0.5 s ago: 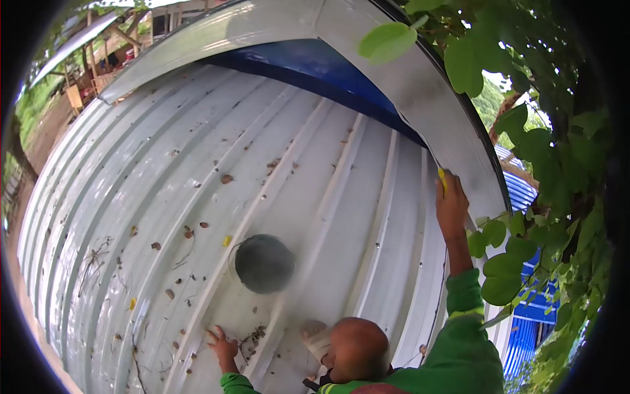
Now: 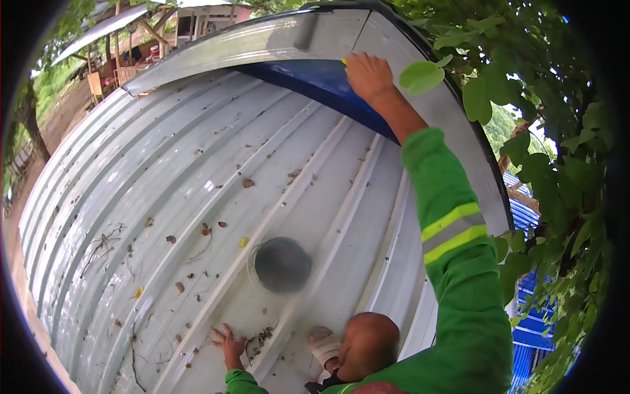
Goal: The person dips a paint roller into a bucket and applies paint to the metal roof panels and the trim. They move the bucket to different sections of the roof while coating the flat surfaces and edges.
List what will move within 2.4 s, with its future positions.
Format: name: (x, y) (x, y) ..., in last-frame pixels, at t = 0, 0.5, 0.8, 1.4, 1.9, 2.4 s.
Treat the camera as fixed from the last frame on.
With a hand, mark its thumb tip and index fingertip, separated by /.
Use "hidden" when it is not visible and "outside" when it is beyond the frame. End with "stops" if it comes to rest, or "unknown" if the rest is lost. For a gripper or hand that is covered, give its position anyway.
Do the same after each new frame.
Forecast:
small paint roller with yellow handle: (323, 51) (283, 40) (330, 42) (319, 41) (296, 43) (366, 54)
right hand: (348, 67)/(353, 63) (308, 39)/(312, 35) (362, 41)/(368, 35) (351, 40)/(358, 32) (325, 42)/(330, 37) (402, 69)/(406, 63)

